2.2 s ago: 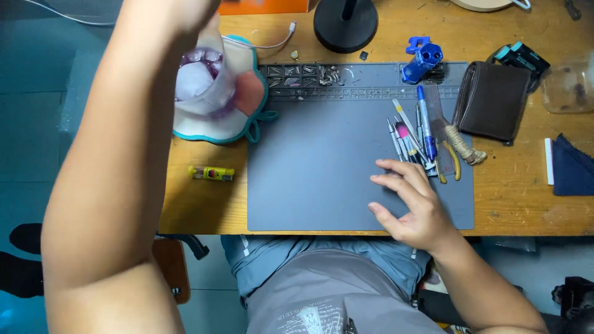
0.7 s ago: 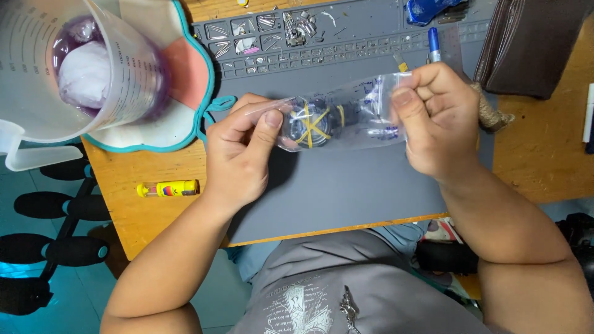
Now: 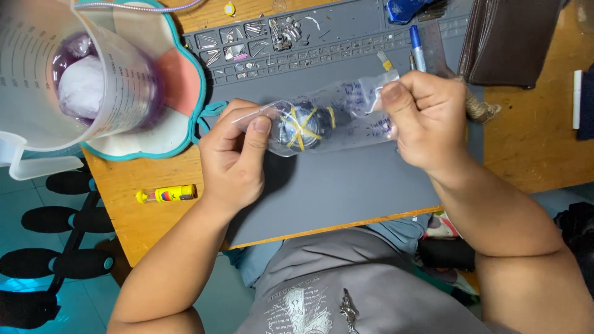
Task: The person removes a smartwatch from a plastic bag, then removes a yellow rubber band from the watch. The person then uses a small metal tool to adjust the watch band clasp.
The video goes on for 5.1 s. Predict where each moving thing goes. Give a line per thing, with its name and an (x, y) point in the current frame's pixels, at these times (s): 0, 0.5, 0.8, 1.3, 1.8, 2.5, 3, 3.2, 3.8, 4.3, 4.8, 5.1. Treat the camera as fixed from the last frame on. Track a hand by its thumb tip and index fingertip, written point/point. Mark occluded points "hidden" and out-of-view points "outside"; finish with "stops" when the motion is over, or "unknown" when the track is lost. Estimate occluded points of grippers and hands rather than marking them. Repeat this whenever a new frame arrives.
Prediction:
clear plastic zip bag: (332, 116) (331, 100) (344, 133) (331, 131) (331, 134) (338, 151) (338, 149) (340, 145) (382, 1) hidden hidden hidden
black smartwatch: (306, 126) (298, 116) (322, 147) (302, 140) (279, 143) (304, 160) (302, 157) (311, 150) (520, 42) (396, 82) (317, 120) (317, 124)
yellow rubber band: (331, 117) (321, 104) (339, 142) (314, 133) (298, 140) (309, 147) (317, 152) (330, 141) (566, 27) (408, 81) (326, 114) (331, 128)
yellow rubber band: (300, 128) (290, 121) (310, 153) (290, 145) (268, 144) (280, 157) (289, 166) (294, 153) (495, 46) (371, 86) (304, 130) (298, 114)
left hand: (262, 116)/(276, 115) (262, 113)/(267, 106) (282, 126)/(281, 103) (296, 160)/(307, 119) (271, 160)/(294, 122) (315, 167)/(310, 139) (314, 172)/(308, 122) (313, 170)/(305, 113) (359, 66)/(345, 3) (373, 91)/(374, 29) (322, 129)/(328, 101) (310, 124)/(324, 102)
right hand: (388, 75)/(385, 117) (377, 91)/(371, 87) (366, 106)/(398, 128) (368, 113)/(357, 111) (380, 118)/(353, 121) (337, 156)/(335, 146) (336, 159)/(336, 138) (349, 155)/(350, 128) outside/(574, 12) (428, 87)/(428, 68) (345, 128)/(333, 95) (346, 145)/(336, 115)

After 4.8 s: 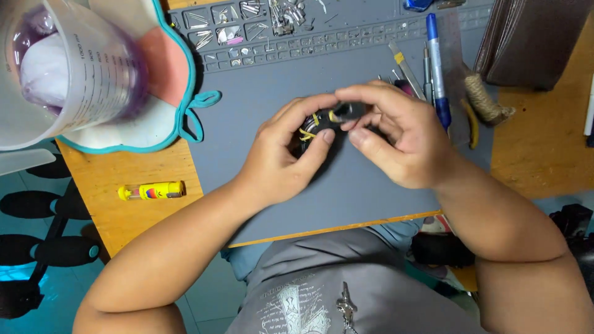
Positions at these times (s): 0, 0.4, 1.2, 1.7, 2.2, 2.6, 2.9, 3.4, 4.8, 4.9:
black smartwatch: (323, 122) (324, 128) (331, 131) (320, 135) (325, 139) (326, 144) (329, 149) (328, 145) (318, 147) (317, 141)
yellow rubber band: (333, 116) (340, 134) (347, 128) (335, 127) (333, 132) (335, 137) (337, 142) (337, 138) (332, 144) (331, 137)
yellow rubber band: (308, 133) (302, 116) (313, 138) (310, 147) (320, 149) (322, 153) (324, 157) (324, 155) (308, 154) (299, 148)
left hand: (329, 133)/(337, 101) (316, 127)/(334, 104) (335, 141)/(330, 107) (345, 158)/(321, 126) (340, 155)/(326, 129) (341, 156)/(326, 134) (342, 160)/(328, 141) (341, 159)/(328, 141) (331, 157)/(324, 142) (330, 157)/(325, 136)
right hand: (353, 132)/(343, 95) (356, 154)/(346, 119) (356, 141)/(370, 122) (346, 130)/(352, 130) (344, 129)/(348, 128) (347, 132)/(349, 136) (348, 141)/(349, 138) (350, 140)/(353, 135) (365, 122)/(367, 124) (364, 125)/(367, 126)

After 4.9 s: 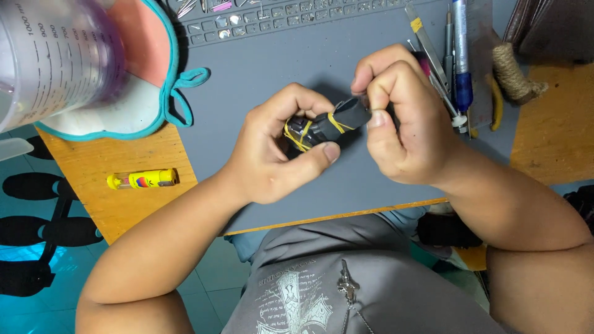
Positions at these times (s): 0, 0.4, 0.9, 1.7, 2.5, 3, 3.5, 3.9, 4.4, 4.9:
black smartwatch: (320, 127) (318, 109) (322, 126) (326, 129) (310, 109) (314, 150) (300, 106) (303, 104) (300, 108) (307, 141)
yellow rubber band: (337, 122) (342, 102) (339, 120) (348, 133) (328, 109) (344, 139) (342, 98) (349, 72) (352, 63) (351, 92)
yellow rubber band: (299, 135) (297, 117) (301, 131) (312, 151) (289, 118) (297, 152) (281, 112) (286, 116) (291, 121) (296, 152)
left hand: (336, 147)/(330, 121) (333, 122)/(331, 89) (331, 138)/(336, 110) (328, 116)/(345, 109) (325, 122)/(326, 87) (328, 163)/(329, 136) (317, 110)/(320, 90) (306, 86)/(321, 79) (297, 79)/(329, 89) (316, 106)/(337, 118)
right hand: (376, 109)/(380, 109) (375, 111)/(384, 107) (379, 98)/(382, 102) (364, 152)/(379, 145) (353, 152)/(340, 131) (372, 142)/(391, 148) (341, 152)/(359, 122) (358, 91)/(372, 92) (356, 82)/(355, 73) (369, 82)/(358, 75)

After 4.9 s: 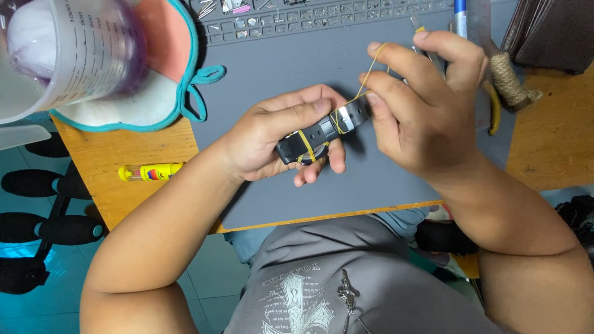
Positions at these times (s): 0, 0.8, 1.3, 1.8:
black smartwatch: (317, 135) (331, 106) (320, 110) (323, 103)
yellow rubber band: (360, 91) (345, 98) hidden hidden
yellow rubber band: (306, 146) (304, 107) (305, 115) (307, 108)
left hand: (328, 102)/(345, 116) (333, 104)/(347, 98) (339, 113)/(344, 100) (339, 109)/(343, 96)
right hand: (377, 81)/(366, 75) (357, 107)/(355, 74) unknown

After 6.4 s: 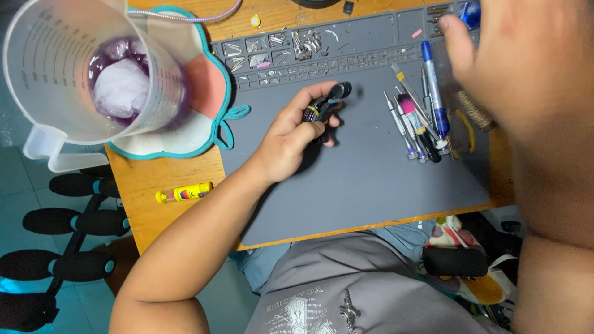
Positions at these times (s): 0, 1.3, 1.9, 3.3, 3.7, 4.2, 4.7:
black smartwatch: (321, 106) (348, 108) (341, 106) (339, 110) (339, 110) (343, 116) (337, 141)
yellow rubber band: (313, 111) (341, 116) (341, 114) (344, 116) (344, 117) (347, 124) (342, 139)
left hand: (321, 126)/(337, 88) (332, 129)/(350, 84) (350, 134)/(330, 84) (348, 131)/(336, 102) (348, 130)/(337, 102) (357, 132)/(348, 102) (359, 143)/(340, 122)

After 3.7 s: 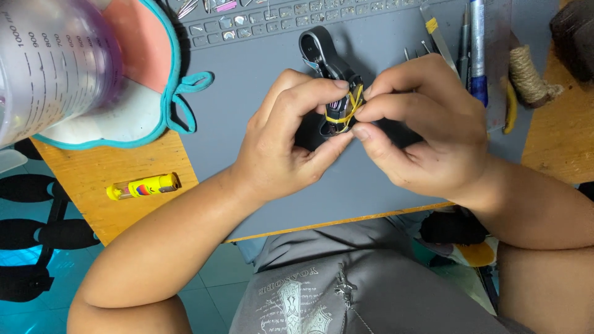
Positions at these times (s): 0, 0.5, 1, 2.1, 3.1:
black smartwatch: (340, 100) (345, 108) (336, 148) (328, 117) (327, 111)
yellow rubber band: (346, 111) (350, 119) (342, 144) (342, 123) (333, 113)
left hand: (352, 130)/(338, 91) (364, 133)/(355, 89) (367, 154)/(341, 119) (342, 135)/(328, 107) (346, 139)/(332, 129)
right hand: (361, 118)/(362, 116) (366, 125)/(371, 118) (365, 166)/(370, 160) (376, 137)/(384, 132) (380, 122)/(381, 123)

